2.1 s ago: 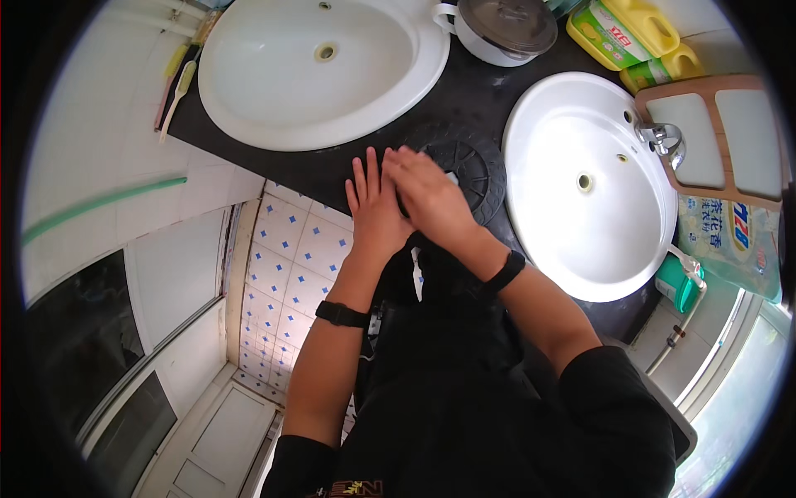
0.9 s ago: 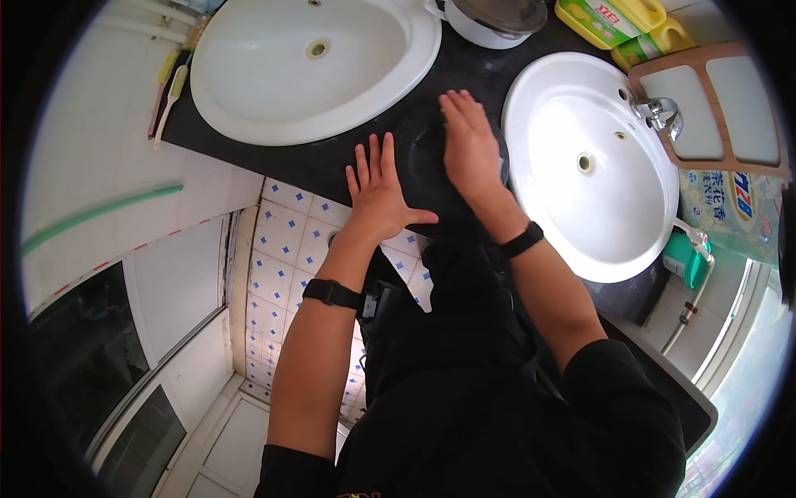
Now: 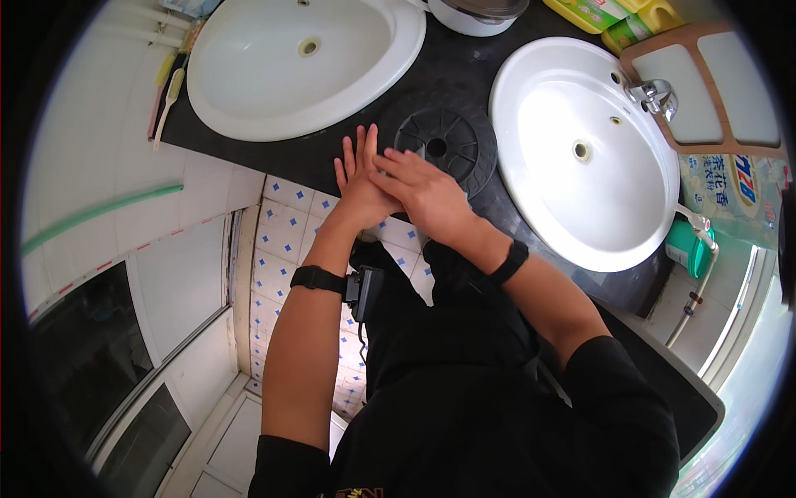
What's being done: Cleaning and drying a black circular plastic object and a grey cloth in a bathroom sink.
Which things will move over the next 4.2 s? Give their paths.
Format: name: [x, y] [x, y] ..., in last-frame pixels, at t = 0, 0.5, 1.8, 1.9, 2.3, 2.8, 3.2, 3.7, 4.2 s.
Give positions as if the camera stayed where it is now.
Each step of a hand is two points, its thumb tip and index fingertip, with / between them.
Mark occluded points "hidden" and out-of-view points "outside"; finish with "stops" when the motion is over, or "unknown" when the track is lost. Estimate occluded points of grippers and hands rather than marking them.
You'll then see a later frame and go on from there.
black round plastic disc: [442, 144] [442, 144] [442, 144] [442, 144] [442, 144] [451, 147] [462, 150] [466, 118] [439, 112]
grey cloth: [476, 116] [466, 96] [458, 105] [457, 106] [496, 163] [477, 139] [476, 133] [455, 101] [445, 63]
right hand: [402, 190]/[378, 171] [439, 117]/[423, 93] [462, 120]/[451, 94] [427, 129]/[411, 102] [484, 192]/[470, 169] [484, 151]/[481, 124] [480, 150]/[477, 123] [450, 106]/[458, 76] [444, 62]/[432, 52]

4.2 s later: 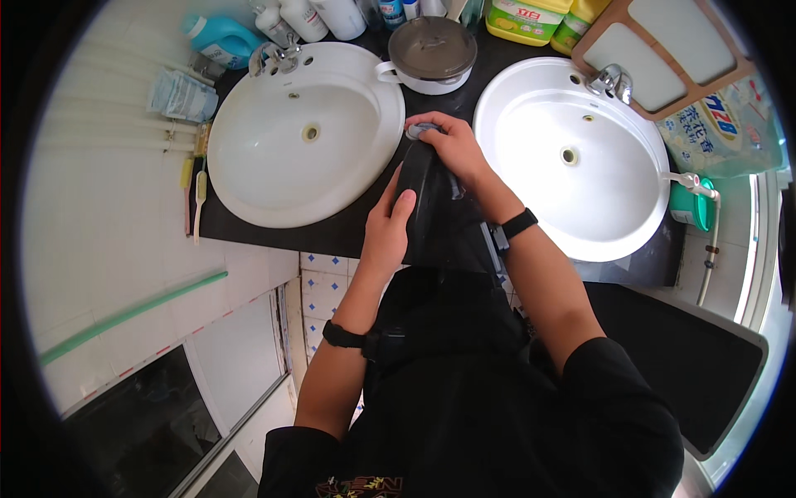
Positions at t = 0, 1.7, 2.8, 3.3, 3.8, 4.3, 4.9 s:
black round plastic disc: [422, 189] [429, 198] [430, 206] [416, 160] [404, 149] [422, 168] [421, 168]
grey cloth: [422, 131] [439, 142] [427, 142] [421, 207] [409, 165] [439, 178] [447, 173]
left hand: [408, 189]/[404, 166] [395, 145]/[441, 158] [412, 141]/[437, 135] [391, 129]/[423, 147] [391, 133]/[429, 139] [374, 145]/[413, 147] [409, 142]/[440, 154]
right hand: [420, 131]/[408, 124] [439, 138]/[427, 125] [426, 142]/[418, 124] [433, 218]/[419, 202] [418, 179]/[416, 148] [428, 188]/[444, 159] [433, 171]/[454, 156]

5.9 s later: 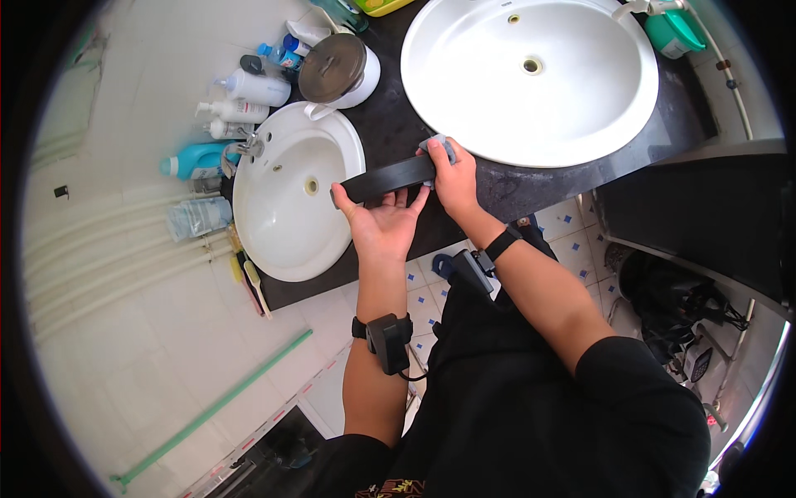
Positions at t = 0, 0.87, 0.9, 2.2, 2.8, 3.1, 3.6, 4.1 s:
black round plastic disc: [387, 178] [341, 209] [346, 207] [336, 201] [392, 190] [366, 199] [384, 190] [375, 193]
grey cloth: [442, 151] [365, 192] [373, 184] [357, 190] [437, 158] [386, 186] [463, 125] [534, 15]
left hand: [331, 184]/[379, 174] [318, 205]/[355, 186] [318, 205]/[355, 186] [340, 187]/[371, 167] [347, 178]/[369, 180] [336, 183]/[367, 166] [351, 176]/[374, 170] [334, 181]/[356, 181]
right hand: [431, 141]/[425, 152] [355, 192]/[364, 180] [363, 186]/[371, 176] [354, 187]/[363, 173] [428, 157]/[420, 165] [379, 190]/[374, 172] [457, 107]/[456, 92] outside

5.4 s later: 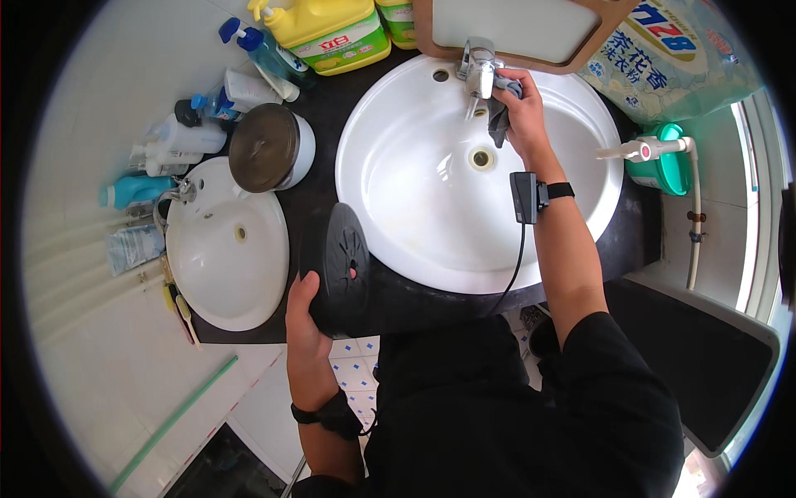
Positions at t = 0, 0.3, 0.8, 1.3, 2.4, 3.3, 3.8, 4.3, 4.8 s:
black round plastic disc: [338, 269] [428, 183] [475, 171] [483, 163] [385, 204] [371, 250] [374, 251] [369, 254] [317, 298]
grey cloth: [501, 110] [508, 168] [503, 212] [514, 216] [459, 152] [460, 146] [456, 134] [447, 128] [459, 120]
left hand: [305, 271]/[326, 249] [392, 152]/[431, 152] [450, 121]/[485, 133] [446, 110]/[474, 124] [309, 195]/[353, 177] [303, 254]/[339, 229] [306, 252]/[340, 229] [300, 256]/[336, 232] [249, 320]/[278, 288]
right hand: [494, 89]/[498, 68] [511, 143]/[511, 125] [511, 164]/[492, 166] [530, 167]/[520, 169] [461, 126]/[458, 112] [485, 143]/[477, 134] [487, 130]/[470, 114] [461, 115]/[451, 112] [451, 91]/[452, 101]

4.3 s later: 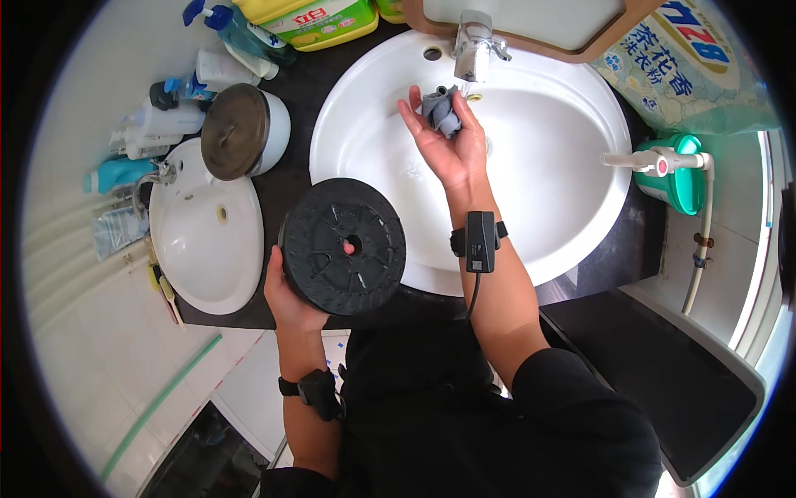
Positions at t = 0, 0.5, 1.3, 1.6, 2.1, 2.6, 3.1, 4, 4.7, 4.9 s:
black round plastic disc: [343, 247] [288, 290] [289, 314] [297, 310] [295, 298] [295, 301] [307, 299] [324, 313] [326, 308] [306, 273]
grey cloth: [440, 111] [453, 103] [527, 75] [549, 69] [494, 177] [446, 164] [468, 189] [256, 290] [280, 297] [280, 214]
chrome faucet handle: [500, 49] [500, 49] [523, 47] [518, 59] [497, 49] stops
left hand: [270, 247]/[310, 221] [219, 312]/[249, 278] [247, 333]/[268, 307] [257, 324]/[277, 299] [254, 306]/[279, 283] [262, 304]/[286, 287] [263, 293]/[294, 272] [263, 277]/[285, 248] [257, 270]/[304, 242] [276, 282]/[301, 247]
right hand: [457, 97]/[447, 94] [447, 70]/[447, 81] [521, 46]/[522, 37] [527, 65]/[534, 59] [486, 154]/[487, 170] [439, 148]/[434, 138] [447, 163]/[463, 148] [256, 295]/[236, 272] [287, 303]/[258, 284] [275, 224]/[269, 204]

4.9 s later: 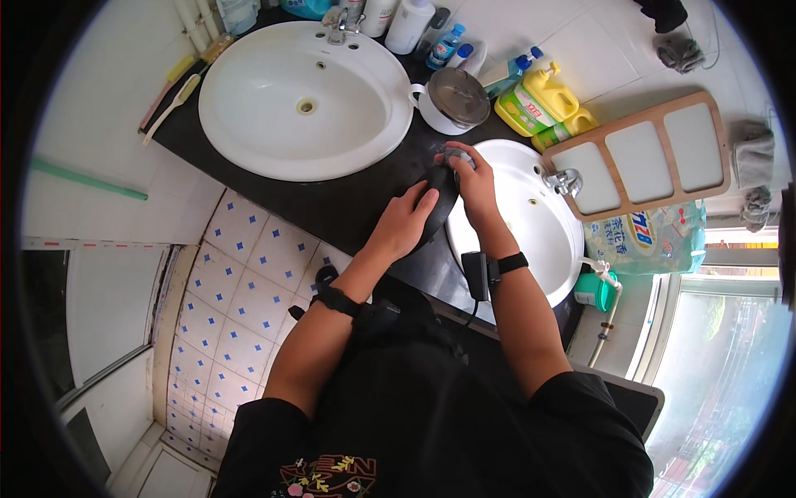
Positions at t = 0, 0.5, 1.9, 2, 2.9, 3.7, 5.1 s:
black round plastic disc: [437, 202] [426, 222] [416, 202] [420, 200] [393, 220] [397, 166] [404, 184]
grey cloth: [456, 158] [438, 199] [424, 147] [426, 147] [389, 164] [436, 191] [452, 187]
left hand: [431, 186]/[427, 186] [419, 181]/[430, 196] [398, 185]/[404, 179] [410, 190]/[406, 178] [367, 168]/[399, 169] [418, 160]/[395, 172] [368, 171]/[378, 197]
right hand: [453, 160]/[446, 147] [435, 200]/[438, 179] [432, 137]/[414, 139] [432, 138]/[415, 139] [392, 167]/[386, 156] [429, 198]/[439, 174] [450, 184]/[445, 175]

